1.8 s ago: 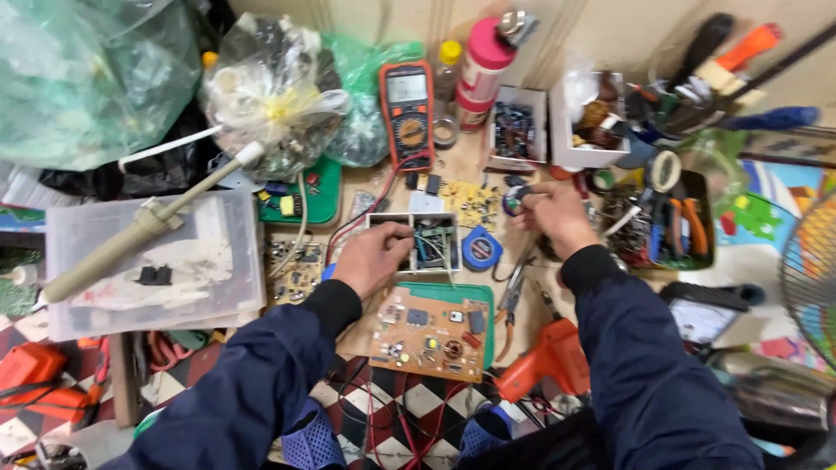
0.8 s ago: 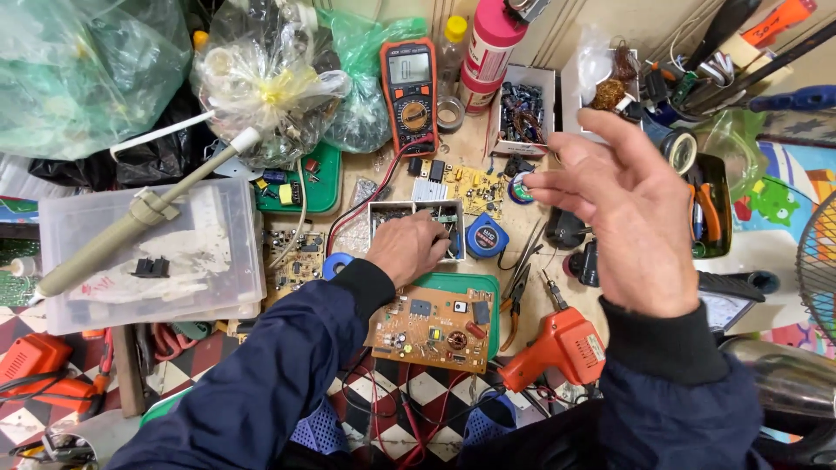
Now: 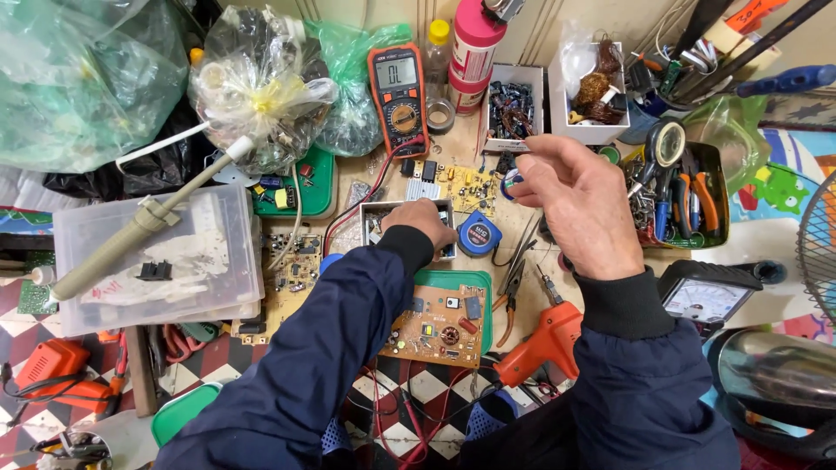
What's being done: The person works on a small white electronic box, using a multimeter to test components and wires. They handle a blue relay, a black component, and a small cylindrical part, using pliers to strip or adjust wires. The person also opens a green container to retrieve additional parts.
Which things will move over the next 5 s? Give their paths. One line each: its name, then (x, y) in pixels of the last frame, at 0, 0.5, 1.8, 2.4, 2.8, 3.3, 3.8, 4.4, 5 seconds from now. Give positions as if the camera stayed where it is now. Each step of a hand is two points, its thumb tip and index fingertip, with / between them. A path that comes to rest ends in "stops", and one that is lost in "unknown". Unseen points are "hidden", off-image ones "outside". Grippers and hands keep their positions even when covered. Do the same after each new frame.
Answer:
white two-compartment parts box: (406, 226) (406, 226) (406, 226) (413, 226) (415, 222) (430, 240) (360, 366) (349, 410) (377, 402)
left hand: (447, 236)/(430, 244) (433, 221)/(430, 236) (441, 248)/(436, 212) (372, 213)/(379, 195) (349, 270)/(345, 230) (372, 389)/(347, 311) (340, 374)/(348, 345) (303, 400)/(328, 357) (337, 385)/(352, 347)
right hand: (528, 165)/(523, 149) (500, 178)/(501, 165) (518, 149)/(531, 130) (460, 223)/(469, 220) (462, 214)/(471, 221) (506, 264)/(496, 248) (434, 399)/(433, 378) (353, 467)/(327, 453) outside/(385, 468)

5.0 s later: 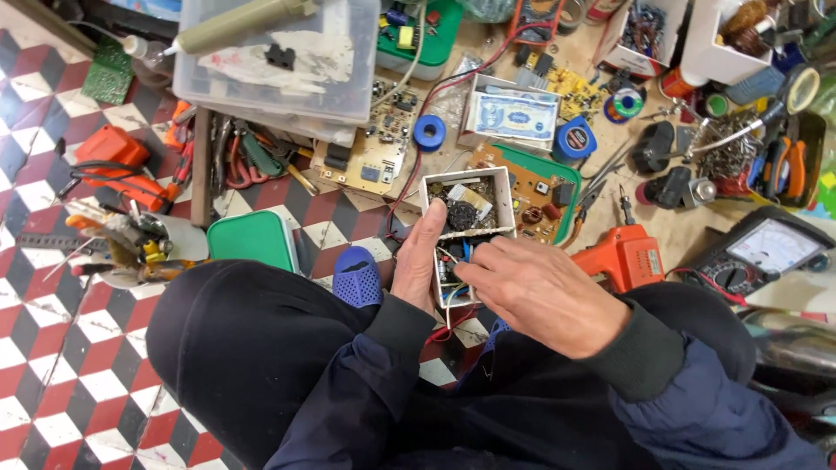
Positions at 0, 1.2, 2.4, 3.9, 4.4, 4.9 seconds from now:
left hand: (440, 203)/(435, 199) (433, 214)/(454, 215) (455, 201)/(427, 200) (427, 221)/(450, 216) stops
right hand: (479, 284)/(470, 280) (510, 257)/(490, 265) (474, 257)/(473, 248) (514, 270)/(513, 226) (505, 277)/(496, 240) (527, 267)/(515, 231)

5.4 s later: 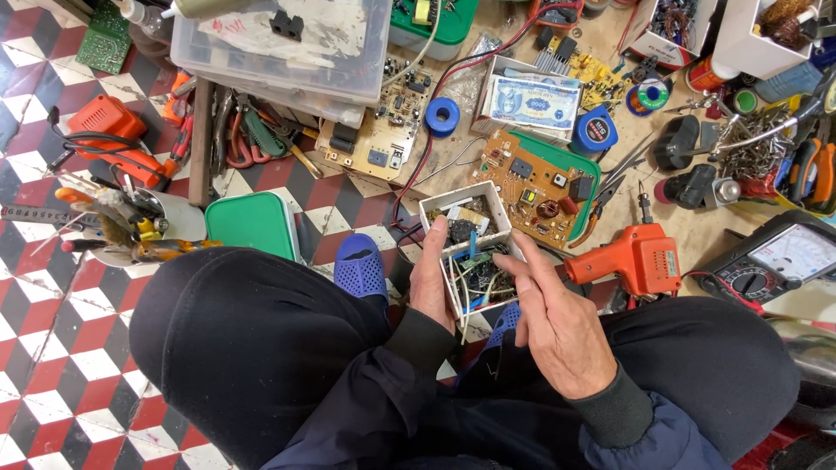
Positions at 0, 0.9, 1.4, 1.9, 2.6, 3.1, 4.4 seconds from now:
left hand: (434, 228)/(457, 222) (439, 232)/(457, 223) (442, 240)/(455, 226) (433, 235)/(453, 227) (445, 242)/(460, 236) (446, 245)/(460, 238) (449, 232)/(457, 236)
right hand: (526, 287)/(519, 232) (520, 292)/(514, 241) (522, 289)/(514, 236) (552, 316)/(541, 296) (523, 328)/(512, 300) (520, 322)/(505, 302) (528, 296)/(537, 281)

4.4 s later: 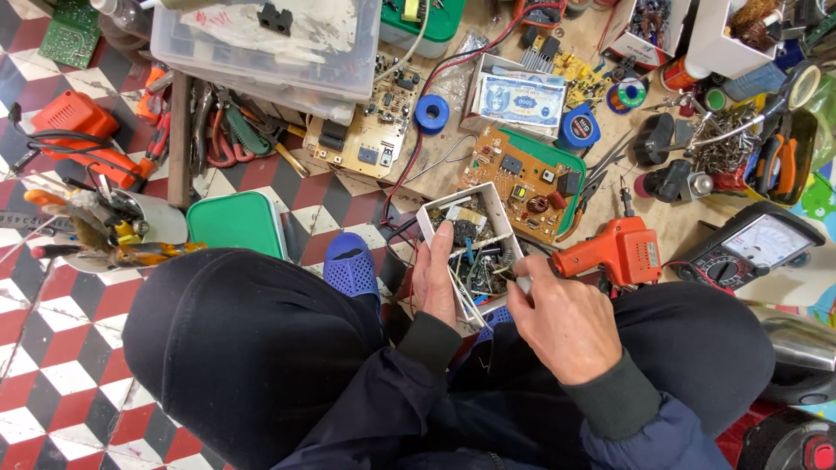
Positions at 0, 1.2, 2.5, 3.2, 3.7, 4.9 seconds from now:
small cylindrical fuse with wire leads: (521, 282) (514, 281) (510, 287) (516, 284) (513, 286) (504, 280)
left hand: (443, 228)/(448, 233) (422, 236)/(442, 225) stops
right hand: (519, 290)/(528, 275) (514, 298)/(520, 270) (523, 288)/(505, 290) (541, 279)/(515, 287) (533, 284)/(516, 285) (507, 299)/(517, 278)

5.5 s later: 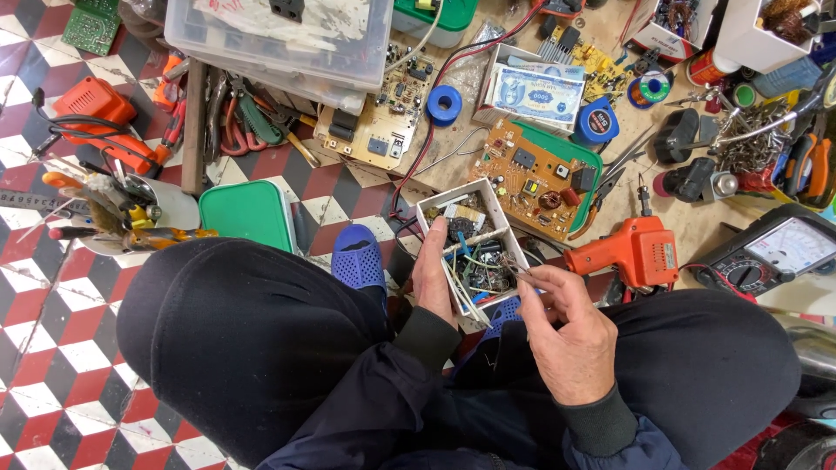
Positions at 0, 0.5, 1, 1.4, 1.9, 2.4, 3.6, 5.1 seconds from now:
white two-compartment parts box: (473, 245) (473, 248) (473, 252) (472, 255) (486, 260) (482, 262) (480, 268) (487, 267)
small cylindrical fuse with wire leads: (517, 273) (521, 280) (520, 258) (551, 303) (558, 316) hidden hidden hidden
left hand: (432, 230)/(452, 219) (433, 232)/(454, 224) (436, 235)/(458, 229) (442, 232)/(454, 224) (445, 245)/(466, 235) (444, 244)/(463, 234) (462, 241)/(458, 231) (484, 225)/(449, 233)
right hand: (521, 295)/(534, 271) (527, 297)/(540, 270) (530, 258)/(528, 248) (532, 271)/(528, 253) (564, 332)/(555, 303) (558, 330)/(547, 298) (530, 313)/(515, 296) (500, 305)/(502, 296)

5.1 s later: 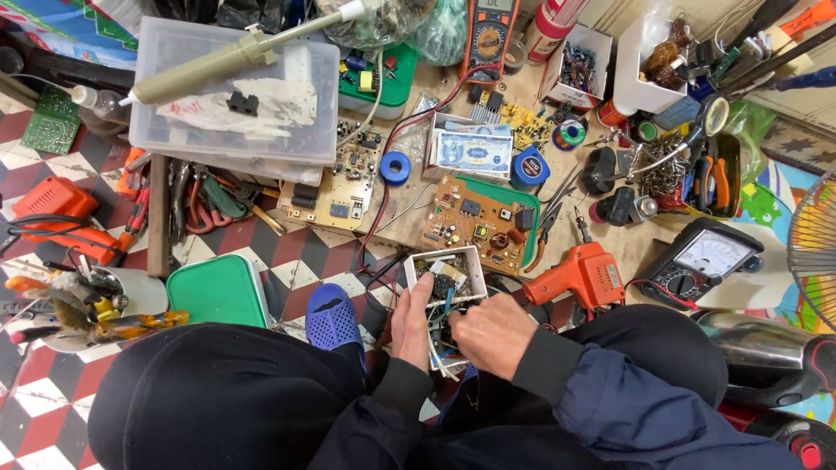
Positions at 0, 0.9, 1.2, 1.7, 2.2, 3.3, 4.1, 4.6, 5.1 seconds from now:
white two-compartment parts box: (447, 300) (439, 290) (437, 280) (470, 169) (473, 152) (489, 161) stops
small cylindrical fuse with metal caps: hidden (485, 285) (492, 271) (653, 75) (621, 93) (568, 109) (492, 83) (494, 86) (506, 83)
left hand: (435, 263)/(409, 273) (407, 253)/(393, 266) (399, 265)/(412, 259) (453, 173)/(457, 169) (479, 143)/(460, 171) (566, 112)/(560, 90) (483, 90)/(472, 83) (482, 92)/(480, 80) (491, 90)/(500, 73)
right hand: (466, 334)/(466, 325) (492, 284)/(477, 285) (502, 273)/(491, 273) (659, 89)/(649, 84) (625, 96)/(620, 99) (584, 125)/(574, 110) (524, 88)/(515, 70) (516, 101)/(512, 83) (524, 96)/(521, 78)

